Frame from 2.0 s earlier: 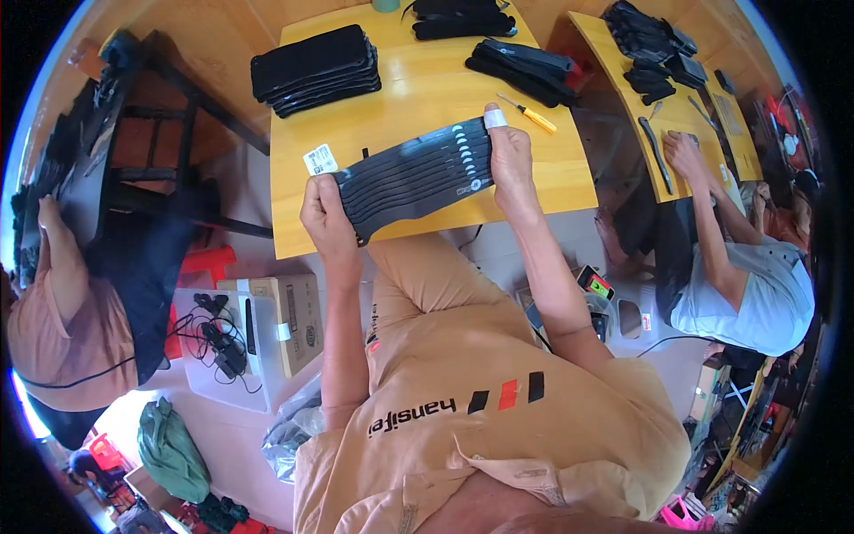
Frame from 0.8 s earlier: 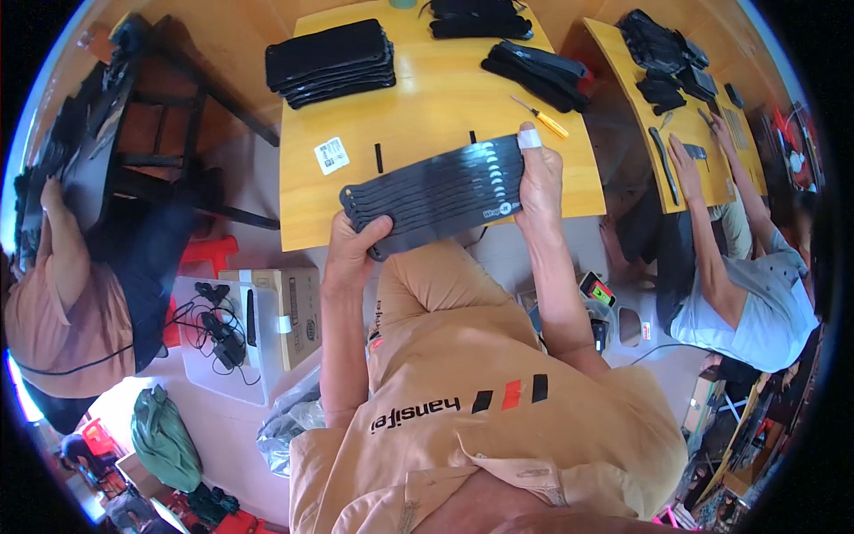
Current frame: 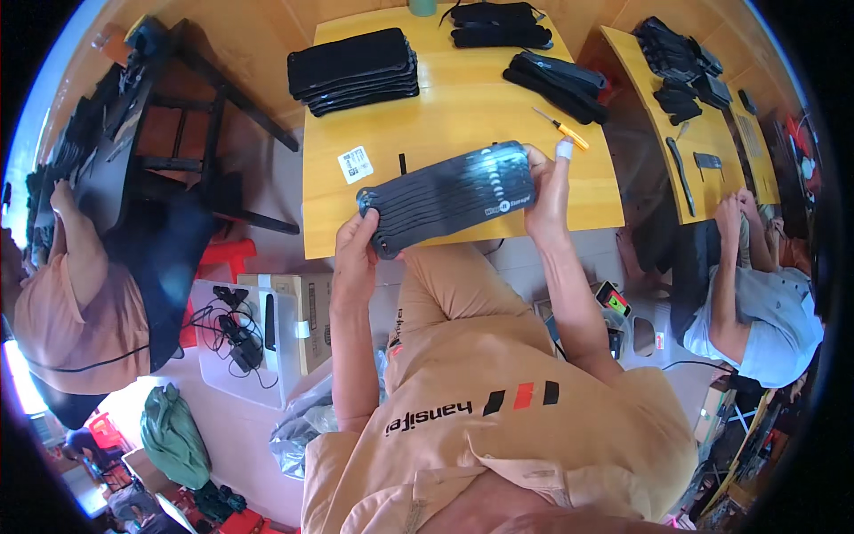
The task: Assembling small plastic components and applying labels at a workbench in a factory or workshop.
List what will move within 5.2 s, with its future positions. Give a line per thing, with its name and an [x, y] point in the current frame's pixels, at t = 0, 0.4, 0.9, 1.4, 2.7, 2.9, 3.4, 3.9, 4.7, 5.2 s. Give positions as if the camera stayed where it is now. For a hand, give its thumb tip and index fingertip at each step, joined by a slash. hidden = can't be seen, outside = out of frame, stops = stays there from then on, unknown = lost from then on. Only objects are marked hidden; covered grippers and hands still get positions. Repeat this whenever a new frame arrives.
fanned stack of grey printed strips: [448, 198] [450, 149] [381, 175] [335, 46] [355, 41] [354, 42] [368, 33] [373, 40] stops
bundle of curved black strips: [551, 92] [551, 92] [551, 92] [551, 92] [551, 92] [551, 92] [551, 92] [551, 92] [546, 80] [524, 100]
left hand: [375, 209]/[395, 203] [408, 223]/[422, 209] [350, 164]/[353, 160] [289, 57]/[288, 53] [305, 58]/[306, 55] [302, 59]/[303, 56] [374, 48]/[357, 21] [374, 53]/[359, 22] [463, 152]/[463, 146] [547, 98]/[549, 113]
right hand: [563, 138]/[510, 156] [457, 184]/[445, 168] [443, 185]/[434, 179] [406, 36]/[401, 31] [410, 32]/[403, 32] [430, 23]/[410, 32] [457, 73]/[444, 81] [584, 115]/[582, 113] [582, 94]/[582, 80] [574, 121]/[570, 105]

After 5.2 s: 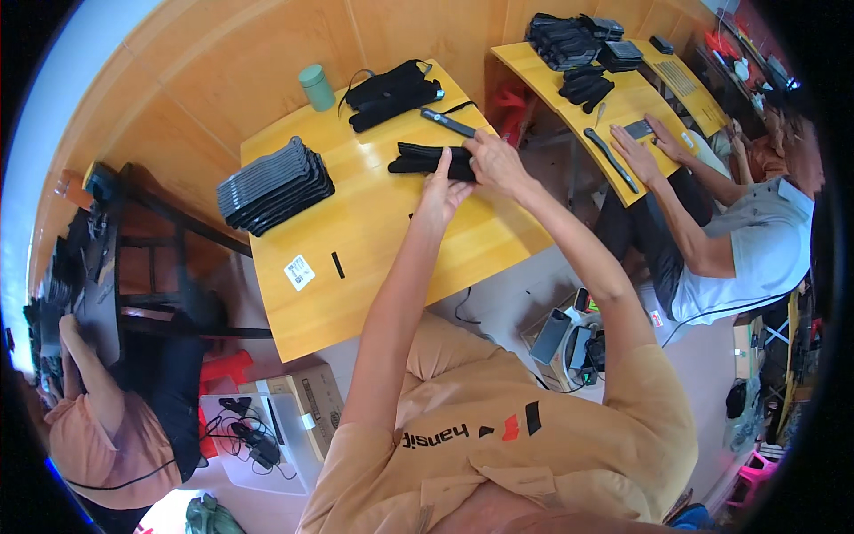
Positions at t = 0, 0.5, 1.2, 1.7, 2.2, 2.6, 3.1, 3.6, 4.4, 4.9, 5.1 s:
slim stack of curved black strips: hidden [447, 179] [420, 211] [379, 248] [348, 298] [361, 298] [360, 298] [364, 296] [376, 246] stops
bundle of curved black strips: [430, 160] [437, 156] [435, 157] [434, 151] [442, 143] [460, 146] stops
small bunch of grey printed strips: [451, 124] [451, 124] [451, 124] [451, 124] [451, 124] [469, 114] [467, 122] [470, 122] [459, 127] [470, 136] [472, 136]
thin black strap: [456, 108] [456, 108] [456, 108] [456, 108] [456, 108] hidden hidden hidden hidden [452, 122] [429, 120]
left hand: [448, 151]/[459, 161] [458, 171]/[456, 168] [415, 187]/[427, 197] [371, 231]/[381, 249] [347, 295]/[362, 305] [361, 295]/[373, 306] [361, 294]/[374, 304] [367, 291]/[376, 303] [450, 183]/[428, 139] [475, 162]/[468, 124] [474, 159]/[468, 129]
right hand: [482, 161]/[473, 146] [479, 174]/[467, 152] [467, 154]/[464, 140] [466, 151]/[460, 138] [479, 146]/[476, 132] [472, 120]/[466, 101] [479, 125]/[462, 110] [479, 132]/[467, 111] [459, 136]/[455, 119] [481, 119]/[470, 111] [468, 125]/[462, 120]

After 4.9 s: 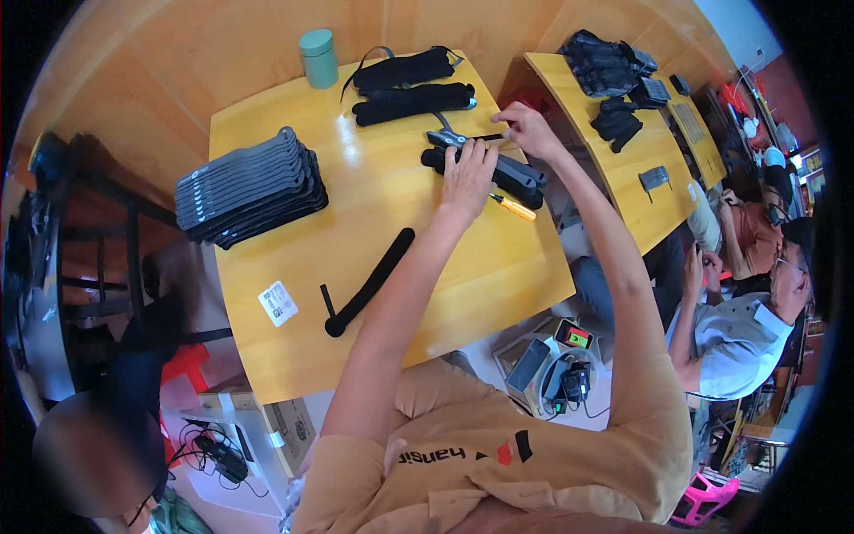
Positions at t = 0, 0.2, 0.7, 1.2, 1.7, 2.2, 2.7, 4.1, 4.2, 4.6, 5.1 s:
slim stack of curved black strips: [372, 283] [372, 283] [372, 283] [372, 283] [372, 283] [372, 283] [372, 283] [372, 283] [372, 283] [367, 272] [382, 332]
yellow-handled screwdriver: [507, 204] [507, 204] [507, 204] [506, 206] [497, 237] [495, 237] [495, 238] [494, 232] [495, 232] [500, 243] [459, 318]
thin black strap: [478, 138] [446, 126] [485, 114] stops
thick bundle of black strips: [414, 103] [414, 103] [414, 103] [414, 103] [442, 100] [423, 86] stops
left hand: [491, 185]/[494, 142] [491, 182]/[493, 148] [494, 179]/[492, 155] [496, 178]/[486, 156] [465, 135]/[450, 114] [442, 123]/[431, 98] [412, 426]/[414, 421] [385, 502]/[383, 503] [369, 490]/[368, 491] [363, 285]/[348, 275] [364, 346]/[361, 328]
right hand: [504, 135]/[493, 123] [486, 137]/[479, 130] [515, 100]/[508, 96] [515, 216]/[515, 202] [506, 253]/[499, 232] [505, 253]/[499, 232] [503, 247]/[499, 230] [500, 241]/[496, 226] [505, 241]/[502, 227] [506, 242]/[505, 233] [439, 322]/[430, 291]

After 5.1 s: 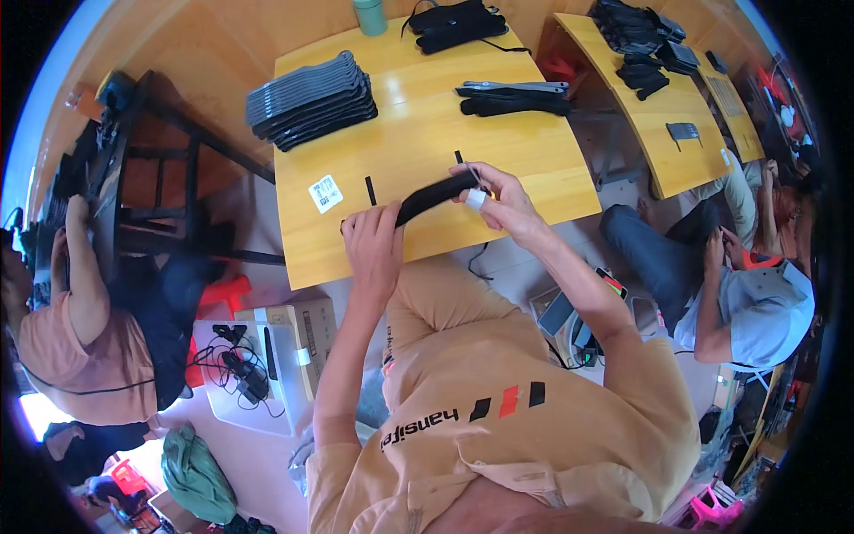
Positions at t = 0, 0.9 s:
slim stack of curved black strips: [414, 204] [351, 228]
yellow-handled screwdriver: [482, 188] [432, 240]
left hand: [397, 227]/[396, 204] [361, 239]/[386, 229]
right hand: [464, 195]/[459, 173] [437, 251]/[413, 229]

